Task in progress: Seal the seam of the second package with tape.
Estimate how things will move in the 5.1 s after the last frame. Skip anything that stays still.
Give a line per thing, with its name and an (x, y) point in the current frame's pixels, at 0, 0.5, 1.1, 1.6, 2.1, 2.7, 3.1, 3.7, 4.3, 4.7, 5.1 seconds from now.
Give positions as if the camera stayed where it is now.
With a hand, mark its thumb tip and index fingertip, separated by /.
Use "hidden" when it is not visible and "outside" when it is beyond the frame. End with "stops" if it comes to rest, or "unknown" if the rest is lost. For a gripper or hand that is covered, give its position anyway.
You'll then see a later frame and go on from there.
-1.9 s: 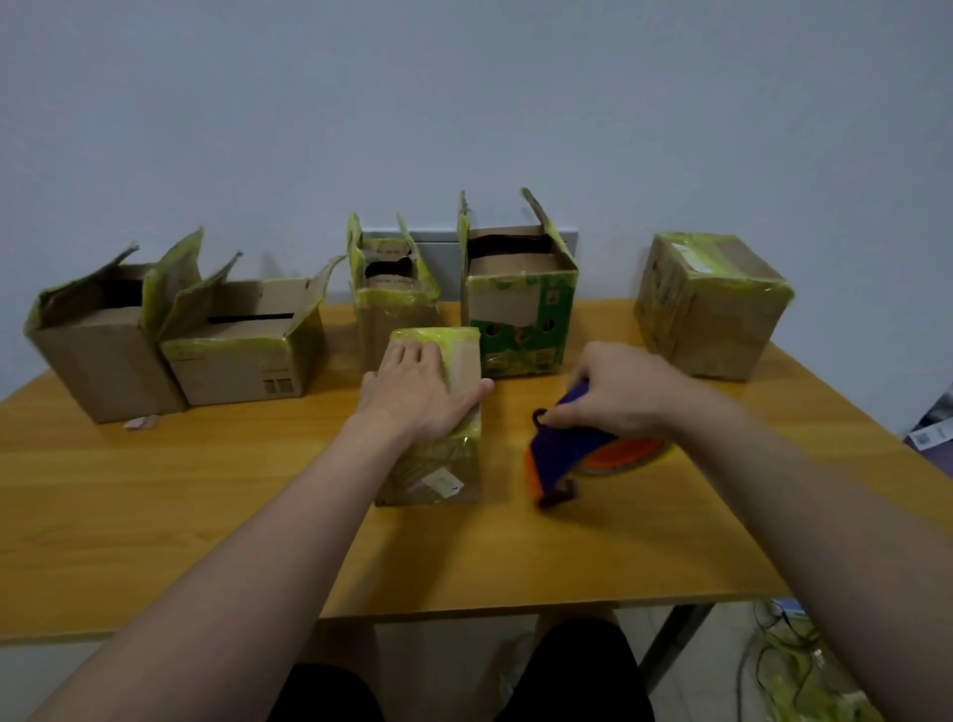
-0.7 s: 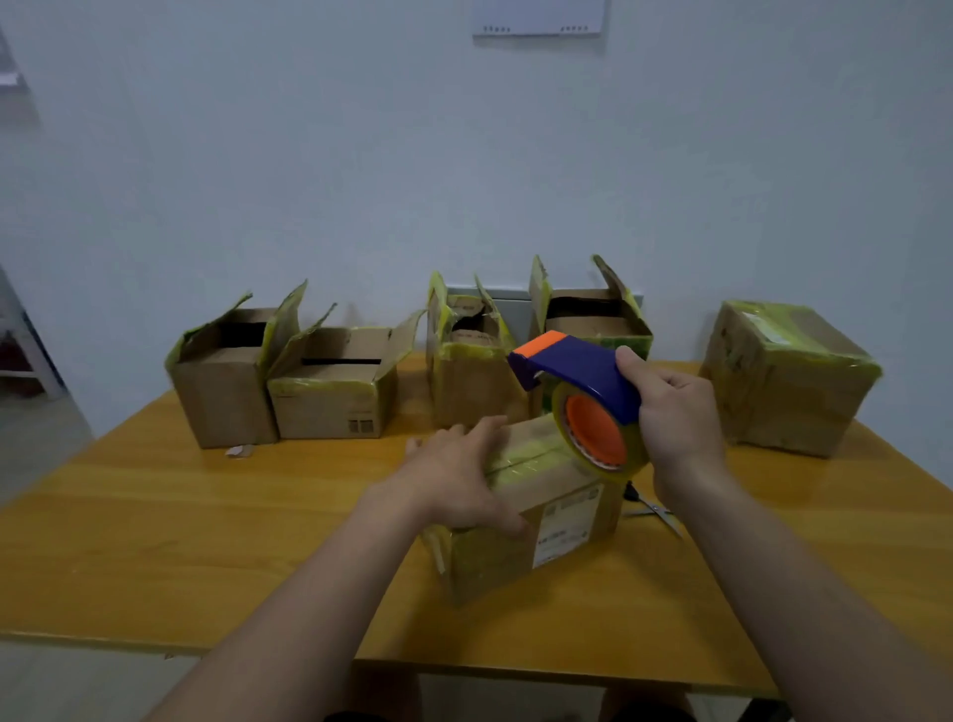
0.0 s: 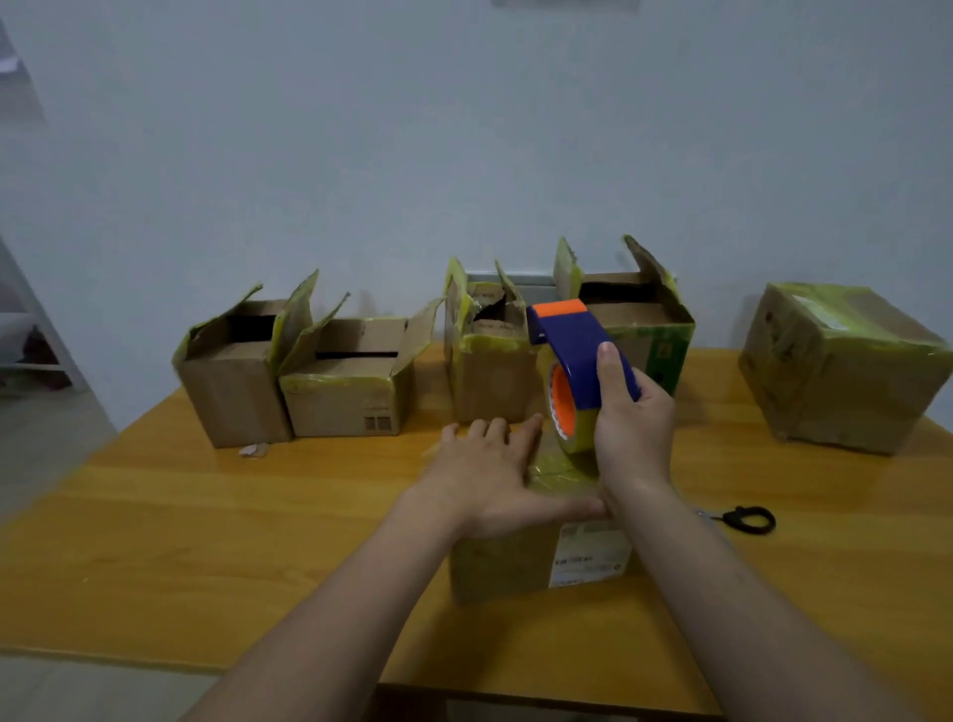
left hand: (597, 500)/(541, 413) (526, 369)/(513, 366) (529, 353)/(516, 349) (443, 352)/(479, 353) (466, 382)/(481, 369) (480, 429)/(483, 417) (514, 515)/(467, 415) (463, 422)/(473, 452) (456, 414)/(461, 451) (464, 420)/(469, 439) (460, 433)/(465, 417)

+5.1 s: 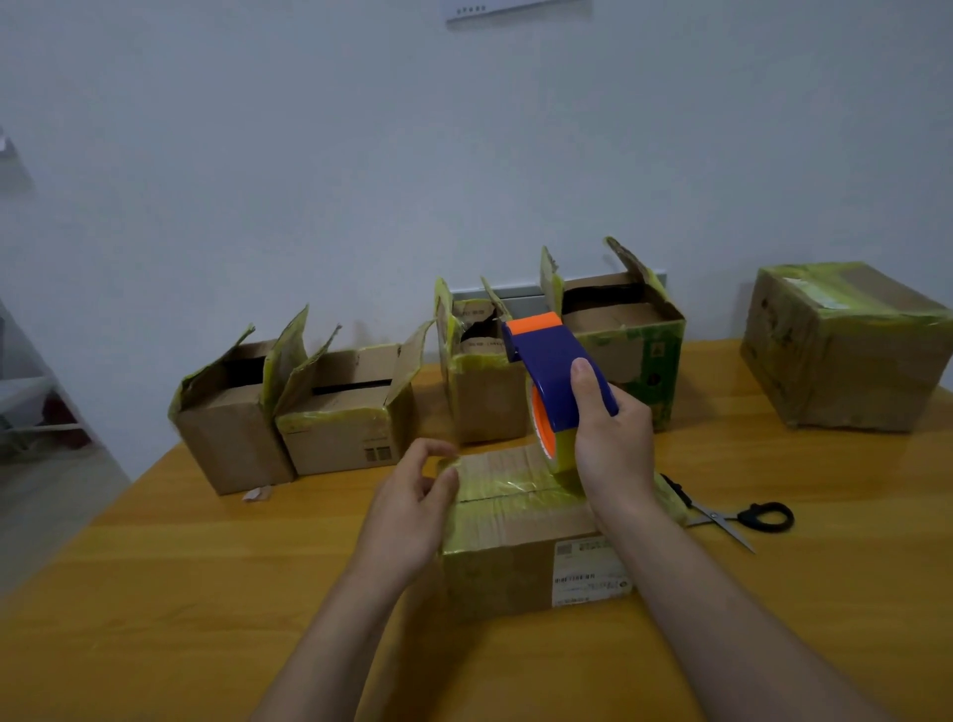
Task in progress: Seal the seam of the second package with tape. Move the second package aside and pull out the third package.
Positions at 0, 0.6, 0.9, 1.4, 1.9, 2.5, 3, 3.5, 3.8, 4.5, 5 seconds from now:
blue and orange tape dispenser: (557, 386) (552, 389) (553, 389) (554, 389) (553, 389) (691, 386) outside (878, 396) (856, 406) (863, 411) (852, 407)
small brown taped box with white label: (546, 530) (546, 539) (546, 539) (546, 539) (546, 540) (568, 522) (779, 419) (762, 392) (753, 402) (752, 370) (737, 356)
left hand: (453, 459)/(457, 442) (459, 497)/(455, 490) (476, 549)/(473, 534) (477, 570)/(436, 583) (497, 597)/(479, 458) (542, 625)/(488, 448) (840, 487)/(693, 380) (843, 432)/(705, 382) (820, 454)/(707, 389) (778, 391)/(734, 364) (733, 404)/(735, 354)
right hand: (586, 361)/(557, 382) (586, 363)/(557, 388) (588, 364)/(558, 387) (588, 365)/(557, 389) (584, 364)/(555, 395) (742, 366)/(690, 381) outside/(943, 434) (909, 403)/(855, 414) (889, 411)/(835, 421) (879, 421)/(836, 441) (863, 419)/(831, 438)

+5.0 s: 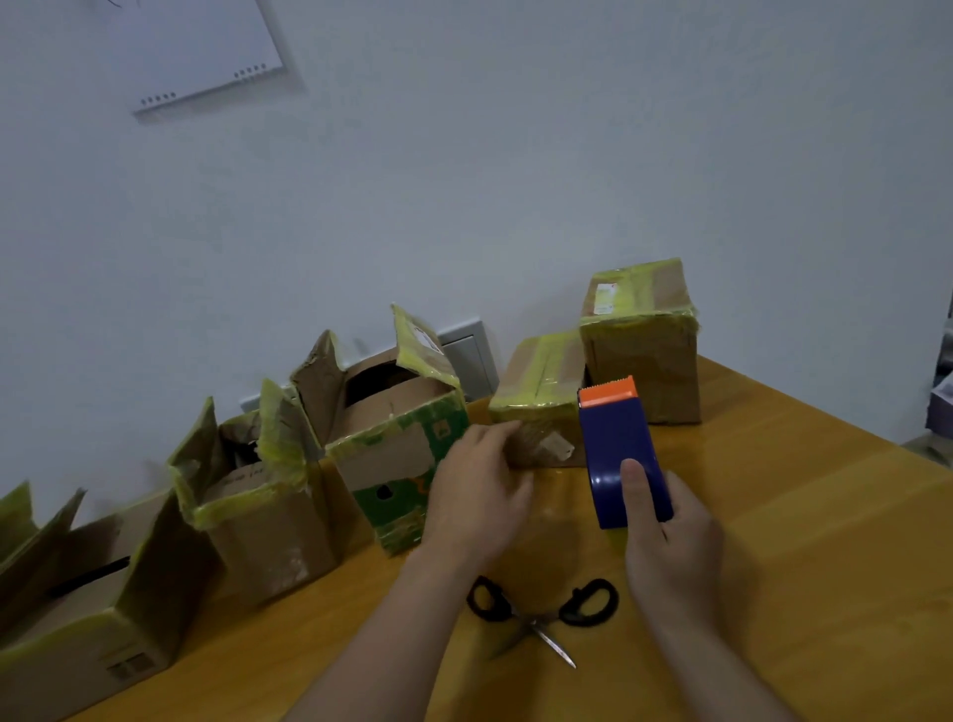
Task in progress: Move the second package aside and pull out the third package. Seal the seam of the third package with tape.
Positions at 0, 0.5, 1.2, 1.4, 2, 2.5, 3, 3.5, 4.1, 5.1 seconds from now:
blue and orange tape dispenser: (621, 454) (560, 438) (434, 394) (289, 408) outside (54, 560) (107, 545) (1, 592) (41, 597) (3, 584)
green printed cardboard box: (393, 444) (402, 445) (310, 545) (225, 658) outside outside outside outside outside outside
left hand: (529, 470)/(518, 411) (470, 453)/(418, 386) (353, 593)/(351, 442) outside/(280, 533) outside (83, 709)/(73, 601) outside/(117, 589) outside/(120, 602) outside outside/(28, 596)
right hand: (629, 470)/(616, 493) (571, 452)/(557, 485) (457, 396)/(436, 444) (302, 405)/(319, 476) outside/(2, 626) (45, 524)/(91, 539) (134, 482)/(126, 542) (6, 452)/(49, 547) (61, 502)/(50, 550) (65, 495)/(31, 525)

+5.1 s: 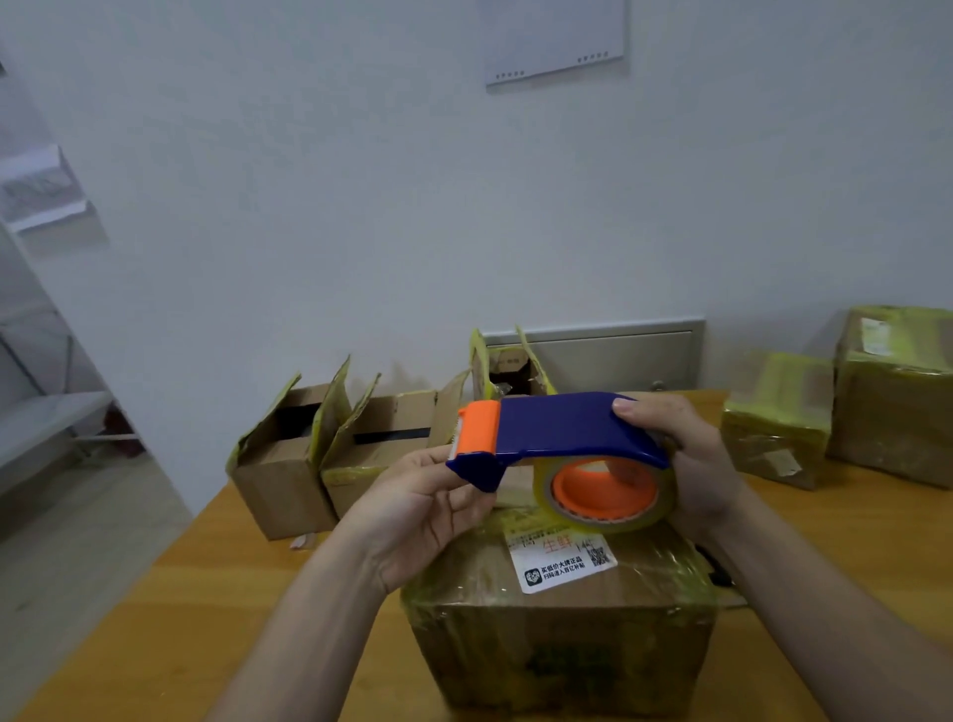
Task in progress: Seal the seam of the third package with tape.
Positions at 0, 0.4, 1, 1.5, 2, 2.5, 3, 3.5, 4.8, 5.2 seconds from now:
blue and orange tape dispenser: (573, 454) (553, 458) (565, 459) (571, 463) (557, 469) (557, 476) (549, 474) (522, 467) (664, 459) (656, 468)
green printed cardboard box: (563, 603) (563, 603) (563, 603) (563, 603) (563, 603) (563, 603) (558, 598) (532, 590) (527, 593) (524, 591)
left hand: (488, 472)/(505, 455) (454, 472)/(458, 451) (447, 498)/(448, 501) (439, 492)/(437, 494) (440, 499)/(433, 511) (413, 474)/(432, 428) (451, 477)/(453, 437) (446, 459)/(455, 462) (497, 467)/(485, 443) (545, 464)/(540, 440)
right hand: (613, 414)/(592, 426) (580, 401)/(550, 426) (561, 408)/(556, 437) (548, 410)/(549, 439) (523, 418)/(537, 448) (524, 420)/(540, 452) (513, 419)/(529, 447) (506, 409)/(527, 441) (647, 393)/(650, 426) (642, 398)/(661, 435)

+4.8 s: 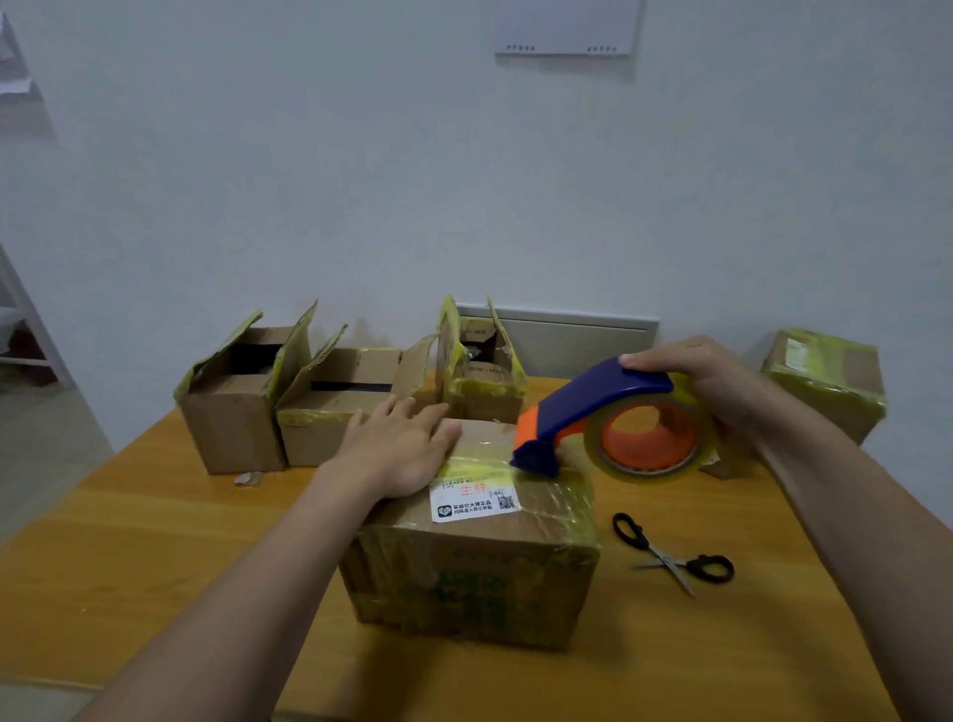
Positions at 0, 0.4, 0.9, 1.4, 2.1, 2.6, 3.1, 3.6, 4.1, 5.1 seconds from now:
blue and orange tape dispenser: (618, 420) (609, 430) (701, 442) (699, 465) (719, 507) (716, 490) (702, 488) (703, 439) (685, 401) (567, 400)
left hand: (461, 419)/(450, 398) (507, 421)/(503, 401) (519, 431)/(502, 408) (573, 433)/(554, 418) (596, 446)/(556, 426) (590, 442)/(554, 427) (611, 475)/(542, 420) (667, 556)/(614, 478) (629, 533)/(604, 460) (540, 604)/(512, 442)
right hand: (612, 360)/(611, 390) (606, 365)/(616, 403) (694, 374)/(685, 404) (717, 402)/(697, 425) (730, 447)/(710, 480) (668, 451)/(717, 470) (663, 443)/(712, 477) (697, 387)/(744, 451) (715, 347)/(708, 411) (592, 370)/(569, 392)

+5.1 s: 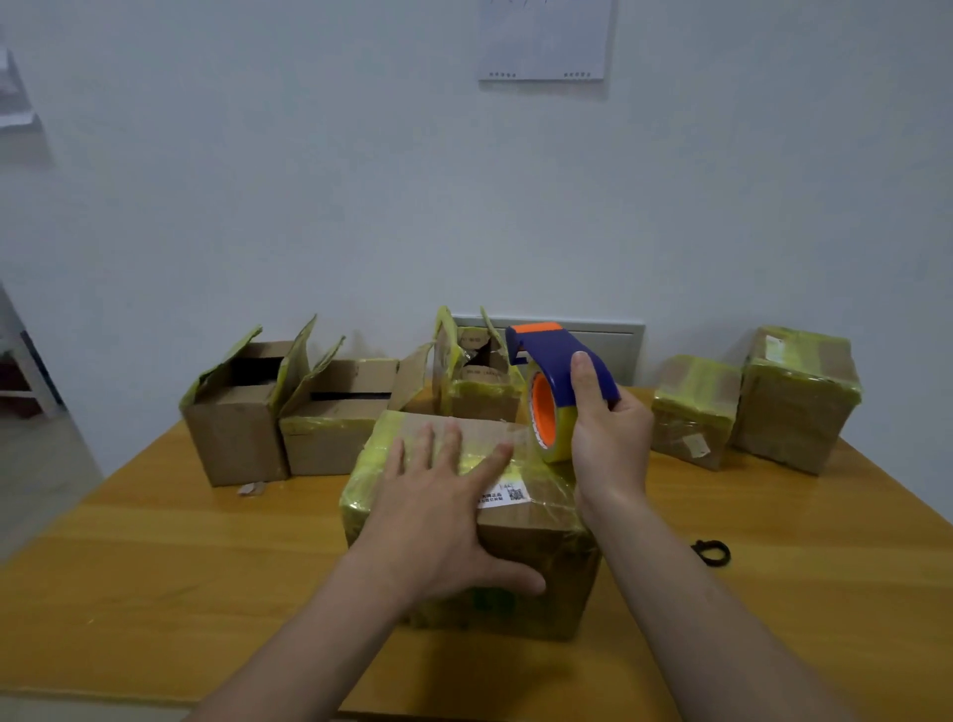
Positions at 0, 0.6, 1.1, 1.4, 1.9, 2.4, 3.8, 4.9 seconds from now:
blue and orange tape dispenser: (561, 387) (561, 389) (590, 386) (642, 370) (669, 393) (649, 398) (706, 431) (717, 513)
green printed cardboard box: (476, 527) (471, 527) (478, 527) (484, 531) (582, 534) (600, 533) (597, 546) (597, 546)
left hand: (546, 580)/(511, 431) (402, 420)/(372, 459) (530, 469)/(477, 416) (596, 500)/(539, 424) (584, 569)/(625, 487) (618, 523)/(621, 503) (564, 387)/(576, 408) (508, 499)/(511, 503)
right hand: (583, 356)/(563, 381) (591, 361)/(567, 379) (632, 361)/(596, 381) (693, 349)/(655, 370) (723, 363)/(680, 375) (705, 374)/(667, 382) (783, 390)/(728, 401) (739, 462)/(731, 505)

